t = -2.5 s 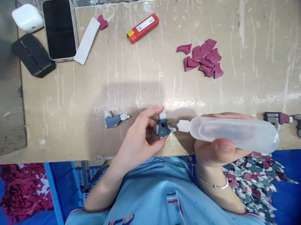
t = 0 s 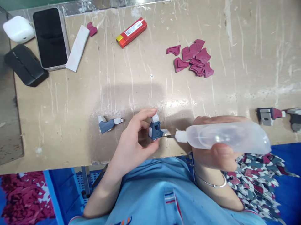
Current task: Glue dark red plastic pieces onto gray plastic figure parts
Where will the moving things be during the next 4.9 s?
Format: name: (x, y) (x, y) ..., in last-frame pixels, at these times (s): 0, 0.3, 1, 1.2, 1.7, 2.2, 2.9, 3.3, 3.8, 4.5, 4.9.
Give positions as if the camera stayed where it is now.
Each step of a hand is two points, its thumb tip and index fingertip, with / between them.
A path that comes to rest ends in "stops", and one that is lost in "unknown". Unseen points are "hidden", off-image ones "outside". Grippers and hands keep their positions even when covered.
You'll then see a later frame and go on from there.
translucent glue bottle: (226, 137) (263, 90) (270, 86) stops
gray plastic figure part: (156, 129) (132, 130) (118, 131) (147, 129) (149, 126) (146, 126) (105, 135) (108, 131) (131, 134) (140, 136) (144, 138)
gray plastic figure part: outside outside outside outside outside outside outside (151, 24) (141, 80) stops
dark red plastic piece: hidden hidden hidden (185, 100) (152, 126) (146, 128) (104, 141) (108, 137) (132, 140) (141, 143) (144, 144)
left hand: (155, 137)/(157, 114) (135, 132)/(131, 112) (123, 133)/(111, 110) (149, 137)/(142, 112) (150, 136)/(146, 110) (153, 138)/(145, 113) (96, 137)/(108, 120) (101, 137)/(112, 114) (132, 142)/(129, 122) (139, 139)/(138, 127) (149, 143)/(133, 116)
right hand: (211, 139)/(202, 125) (261, 87)/(256, 87) (207, 84)/(191, 79) (195, 111)/(180, 94) (161, 140)/(148, 146) (154, 138)/(143, 143) outside (133, 36)/(135, 38) (131, 149)/(125, 118) (144, 144)/(138, 123) (148, 145)/(149, 136)

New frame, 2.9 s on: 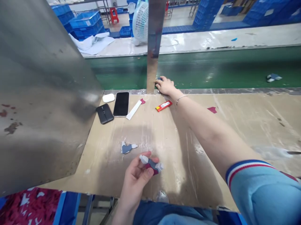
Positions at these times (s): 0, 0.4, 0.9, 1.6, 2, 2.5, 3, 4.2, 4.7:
gray plastic figure part: (151, 164) (157, 161) (172, 165) (177, 169) (180, 171) (192, 176) (189, 174) (196, 180) (197, 191)
gray plastic figure part: (159, 81) (178, 103) (172, 129) stops
dark red plastic piece: (150, 169) (156, 165) (173, 170) (179, 175) (181, 176) (191, 182) (189, 179) (194, 178) (195, 184)
left hand: (152, 164)/(150, 153) (159, 164)/(155, 150) (181, 169)/(170, 158) (180, 170)/(178, 162) (185, 177)/(178, 154) (190, 183)/(184, 162) (189, 178)/(186, 168) (192, 187)/(195, 182) (198, 194)/(196, 192)
right hand: (156, 81)/(156, 82) (166, 105)/(167, 106) (171, 180)/(169, 154) (181, 178)/(176, 159) (185, 179)/(183, 172) (193, 180)/(191, 171) (186, 178)/(186, 171) (203, 177)/(195, 177) (209, 197)/(198, 182)

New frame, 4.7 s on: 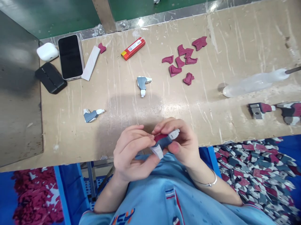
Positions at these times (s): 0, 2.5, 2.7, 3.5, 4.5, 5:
translucent glue bottle: (254, 84) (254, 84) (254, 84) (254, 84) (212, 109) (197, 122)
gray plastic figure part: (164, 142) (256, 116) (258, 121) stops
gray plastic figure part: hidden hidden hidden outside (153, 131) (150, 126)
dark red plastic piece: (161, 137) (261, 116) (262, 120) stops
right hand: (168, 148)/(162, 135) (272, 117)/(282, 110) outside (249, 113)/(245, 113) (228, 104)/(199, 104) (182, 128)/(185, 113)

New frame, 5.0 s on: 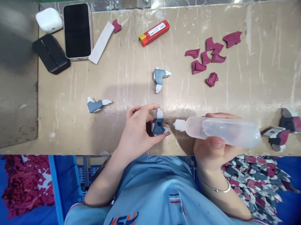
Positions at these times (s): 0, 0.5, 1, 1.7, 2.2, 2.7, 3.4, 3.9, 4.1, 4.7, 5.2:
translucent glue bottle: (220, 130) (221, 136) (220, 141) (220, 143) (226, 144) (237, 144) (221, 140) (288, 95) stops
gray plastic figure part: (159, 125) (159, 126) (159, 126) (159, 126) (159, 126) (159, 125) (157, 126) (173, 98) (160, 88) (162, 127) hidden
dark red plastic piece: (212, 79) (212, 79) (212, 79) (212, 79) (212, 79) (212, 79) (212, 79) (212, 79) (212, 79) (186, 121) (200, 138)
left hand: (166, 132)/(161, 109) (166, 132)/(163, 111) (166, 131)/(163, 110) (166, 131)/(163, 110) (162, 132)/(163, 110) (166, 131)/(164, 110) (163, 130)/(161, 109) (167, 109)/(173, 88) (154, 99)/(150, 79) (172, 130)/(150, 107) (183, 143)/(150, 111)
right hand: (207, 136)/(209, 117) (201, 144)/(202, 118) (200, 144)/(204, 120) (201, 144)/(204, 121) (203, 146)/(207, 125) (214, 143)/(208, 123) (202, 144)/(204, 124) outside/(290, 82) (241, 94)/(213, 90) (189, 111)/(177, 122) (193, 151)/(182, 141)

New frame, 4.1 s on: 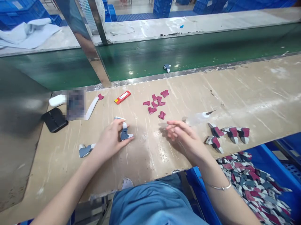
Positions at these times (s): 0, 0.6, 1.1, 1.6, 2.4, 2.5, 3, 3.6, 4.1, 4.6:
gray plastic figure part: (125, 133) (129, 156) (130, 161) (139, 160) (144, 159) (144, 159) (141, 157) (139, 157) (142, 153) (147, 155)
dark red plastic piece: (162, 115) (150, 148) (146, 157) (161, 159) (142, 159) (141, 159) (140, 161) (136, 160) (139, 156) (145, 159)
left hand: (131, 135)/(126, 123) (142, 157)/(127, 143) (140, 163)/(128, 145) (151, 163)/(136, 145) (150, 165)/(141, 145) (149, 164)/(141, 145) (153, 167)/(141, 145) (146, 163)/(141, 149) (142, 159)/(138, 149) (148, 161)/(144, 150)
right hand: (173, 125)/(165, 123) (149, 140)/(147, 149) (144, 166)/(141, 162) (164, 163)/(155, 164) (151, 169)/(139, 168) (151, 169)/(139, 167) (151, 164)/(140, 162) (146, 163)/(143, 161) (147, 163)/(147, 163) (148, 158)/(150, 155)

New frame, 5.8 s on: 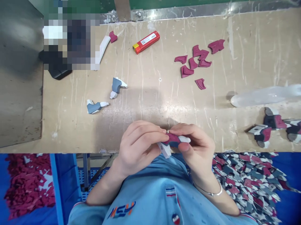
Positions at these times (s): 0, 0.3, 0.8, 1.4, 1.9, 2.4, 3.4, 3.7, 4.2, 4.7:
translucent glue bottle: (264, 96) (264, 96) (264, 96) (264, 96) (264, 96) (264, 96) (274, 93) (243, 103) (220, 126) (203, 128)
gray plastic figure part: (117, 86) (117, 86) (117, 86) (117, 86) (117, 86) (117, 86) (124, 71) (146, 104) (148, 121) (151, 122)
gray plastic figure part: (172, 142) (173, 148) (172, 155) (171, 149) (164, 150) (163, 143) (265, 119) stops
dark red plastic piece: (172, 137) (169, 142) (169, 147) (164, 145) (161, 144) (163, 140) (267, 118) stops
left hand: (163, 139)/(174, 142) (164, 145)/(172, 147) (169, 158)/(150, 148) (175, 152)/(146, 148) (168, 152)/(162, 143) (161, 144)/(168, 120) (129, 84)/(126, 77) (133, 75)/(144, 101) (156, 131)/(151, 104) (157, 134)/(163, 105)
right hand: (174, 146)/(167, 135) (168, 160)/(167, 144) (166, 163)/(167, 149) (168, 156)/(168, 147) (170, 160)/(170, 148) (170, 146)/(200, 134) outside/(257, 83) (294, 86)/(234, 97) (216, 132)/(196, 114) (186, 131)/(185, 112)

